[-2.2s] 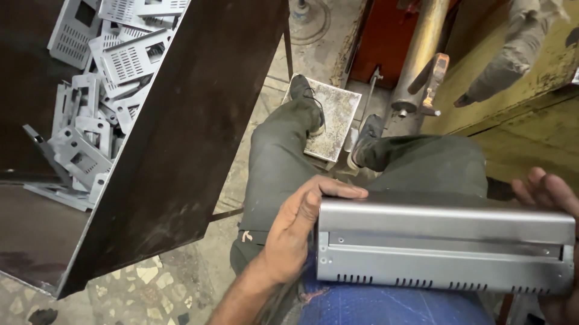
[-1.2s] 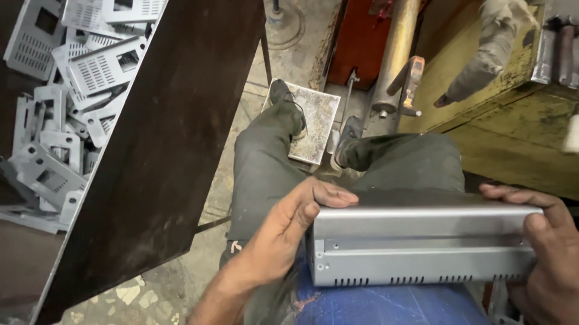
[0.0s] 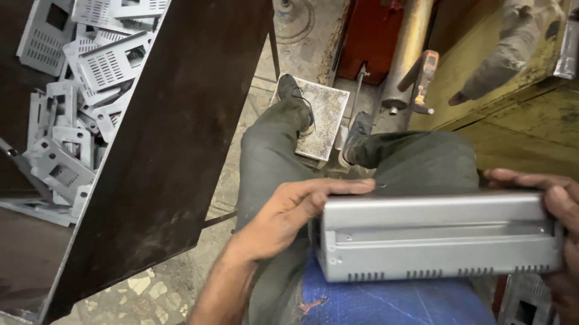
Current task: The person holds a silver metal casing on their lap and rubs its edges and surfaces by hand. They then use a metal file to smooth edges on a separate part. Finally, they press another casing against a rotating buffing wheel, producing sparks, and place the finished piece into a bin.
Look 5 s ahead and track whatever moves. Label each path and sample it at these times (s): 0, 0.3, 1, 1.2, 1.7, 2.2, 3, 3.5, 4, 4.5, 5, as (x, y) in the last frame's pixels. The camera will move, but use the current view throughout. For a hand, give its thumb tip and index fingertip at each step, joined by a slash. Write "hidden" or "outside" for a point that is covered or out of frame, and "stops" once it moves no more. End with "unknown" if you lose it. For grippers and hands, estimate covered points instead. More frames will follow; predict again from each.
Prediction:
silver vented casing base: (440, 258) (463, 265) (456, 261) (451, 261) (448, 263) (438, 258) (439, 252) (437, 254) (434, 253) (432, 247) (430, 244)
silver U-shaped casing cover: (438, 210) (461, 213) (452, 214) (448, 214) (445, 215) (436, 210) (438, 205) (435, 208) (432, 207) (430, 204) (428, 199)
left hand: (327, 195)/(363, 191) (364, 207)/(389, 195) (361, 207)/(392, 197) (359, 207)/(390, 196) (350, 208)/(384, 205) (332, 191)/(361, 200) (322, 181)/(348, 199) (319, 182)/(346, 201) (312, 181)/(341, 200) (309, 175)/(336, 195) (306, 177)/(332, 186)
right hand: (552, 189)/(524, 181) (571, 198)/(545, 188) (559, 190)/(528, 182) (553, 188)/(529, 186) (550, 196)/(535, 191) (535, 199)/(524, 190) (418, 278)/(397, 195) (416, 280)/(395, 198) (407, 272)/(387, 195) (398, 266)/(382, 191) (402, 265)/(385, 185)

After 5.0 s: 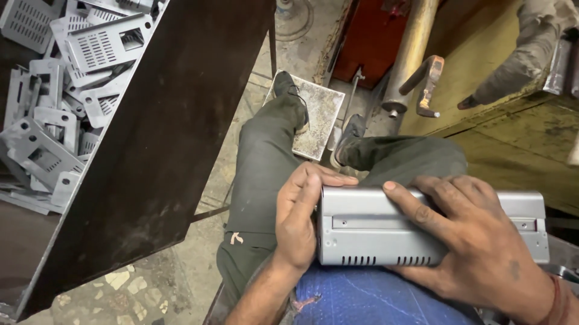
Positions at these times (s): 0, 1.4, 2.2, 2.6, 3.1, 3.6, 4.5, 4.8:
left hand: (310, 176)/(335, 186) (322, 186)/(341, 193) (323, 188)/(361, 189) (323, 187)/(357, 190) (325, 185)/(358, 188) (333, 184)/(363, 189) (324, 185)/(354, 191) (317, 177)/(350, 173)
right hand: (400, 267)/(387, 187) (522, 192)/(528, 147) (499, 221)/(487, 175) (502, 207)/(485, 170) (496, 199)/(522, 158) (395, 266)/(398, 173) (397, 260)/(390, 181) (393, 258)/(389, 178)

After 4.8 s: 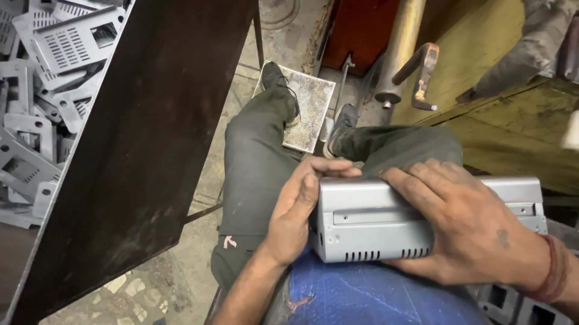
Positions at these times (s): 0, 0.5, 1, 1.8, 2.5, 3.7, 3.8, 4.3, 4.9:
silver vented casing base: (434, 239) (435, 251) (434, 247) (434, 243) (409, 244) (399, 251) (400, 252) (398, 245) (405, 249)
silver U-shaped casing cover: (432, 193) (434, 202) (433, 199) (433, 195) (405, 204) (396, 213) (397, 213) (396, 205) (399, 210)
left hand: (311, 176)/(344, 170) (318, 220)/(320, 184) (321, 234)/(321, 184) (322, 228)/(321, 179) (331, 228)/(325, 173) (317, 223)/(314, 188) (316, 222)/(314, 187) (324, 214)/(324, 185) (323, 213)/(323, 188)
right hand: (390, 255)/(385, 174) (393, 264)/(389, 183) (389, 263)/(386, 181) (385, 258)/(386, 177) (385, 263)/(382, 175) (373, 261)/(382, 176) (370, 259)/(383, 174) (416, 268)/(448, 180) (465, 277)/(500, 201)

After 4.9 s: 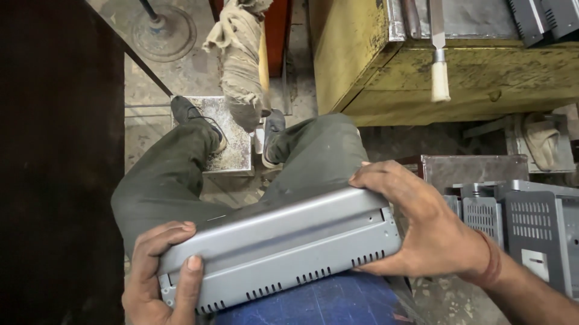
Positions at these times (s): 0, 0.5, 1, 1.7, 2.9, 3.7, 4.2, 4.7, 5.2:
silver vented casing base: (284, 265) (283, 260) (284, 260) (283, 260) (283, 262) (282, 257) (284, 257) (253, 255) (281, 243)
silver U-shaped casing cover: (270, 228) (271, 223) (269, 220) (267, 218) (270, 222) (270, 217) (270, 217) (243, 214) (270, 199)
left hand: (198, 262)/(189, 237) (197, 257)/(190, 234) (186, 272)/(144, 219) (178, 281)/(151, 238) (184, 277)/(151, 241) (186, 263)/(155, 240) (191, 264)/(158, 239) (184, 265)/(146, 217) (187, 264)/(153, 220)
right hand: (356, 263)/(353, 184) (353, 257)/(352, 178) (365, 275)/(373, 156) (378, 257)/(376, 166) (372, 249)/(370, 170) (361, 227)/(367, 168) (361, 226)/(367, 167) (301, 220)/(288, 168) (265, 206)/(260, 177)

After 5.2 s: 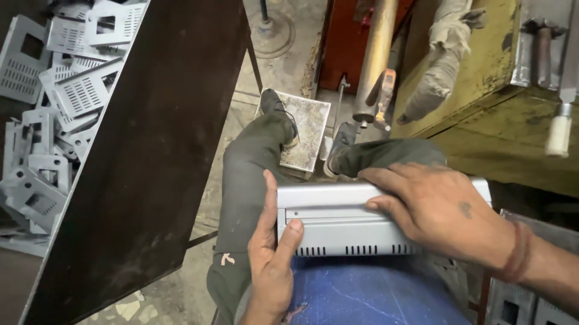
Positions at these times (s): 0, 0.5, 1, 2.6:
silver vented casing base: (384, 237) (387, 242) (386, 249) (393, 262)
silver U-shaped casing cover: (384, 194) (389, 195) (385, 201) (380, 177)
left hand: (297, 227)/(273, 180) (303, 237)/(280, 188) (310, 250)/(280, 198) (335, 290)/(289, 202)
right hand: (373, 199)/(369, 172) (379, 215)/(359, 165) (374, 209)/(354, 164) (372, 193)/(356, 132)

